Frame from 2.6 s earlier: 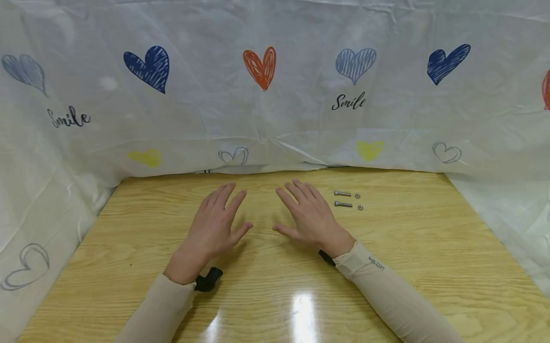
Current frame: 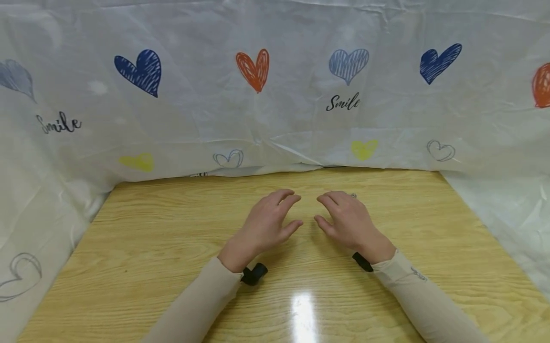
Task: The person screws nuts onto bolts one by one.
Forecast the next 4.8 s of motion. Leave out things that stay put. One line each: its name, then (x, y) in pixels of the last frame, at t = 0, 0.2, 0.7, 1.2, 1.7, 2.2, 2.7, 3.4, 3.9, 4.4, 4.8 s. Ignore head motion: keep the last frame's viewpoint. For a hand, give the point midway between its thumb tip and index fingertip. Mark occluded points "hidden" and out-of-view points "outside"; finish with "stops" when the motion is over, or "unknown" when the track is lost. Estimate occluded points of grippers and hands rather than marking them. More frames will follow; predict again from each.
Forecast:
left hand: (285, 209) (287, 209) (295, 209) (303, 207) (306, 206) (310, 203) (318, 202) stops
right hand: (301, 208) (304, 207) (311, 204) (318, 202) (325, 201) (329, 199) (336, 198) (337, 201) (337, 203) stops

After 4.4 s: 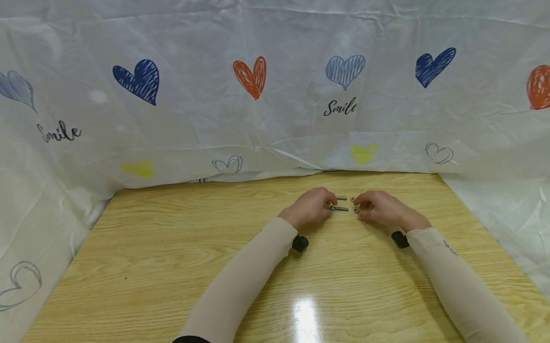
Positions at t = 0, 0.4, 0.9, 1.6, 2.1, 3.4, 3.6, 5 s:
silver hex bolt: (339, 209) (339, 209) (339, 209) (341, 210) (340, 210) (301, 216) (296, 217) (277, 209)
silver hex nut: (357, 210) (357, 210) (358, 211) hidden hidden (325, 212) (321, 211) (289, 209)
left hand: (316, 208) (317, 208) (316, 211) (319, 209) (318, 209) (279, 218) (275, 218) (256, 210)
right hand: (337, 208) (336, 210) (337, 212) (339, 213) (339, 211) (306, 211) (304, 212) (274, 212)

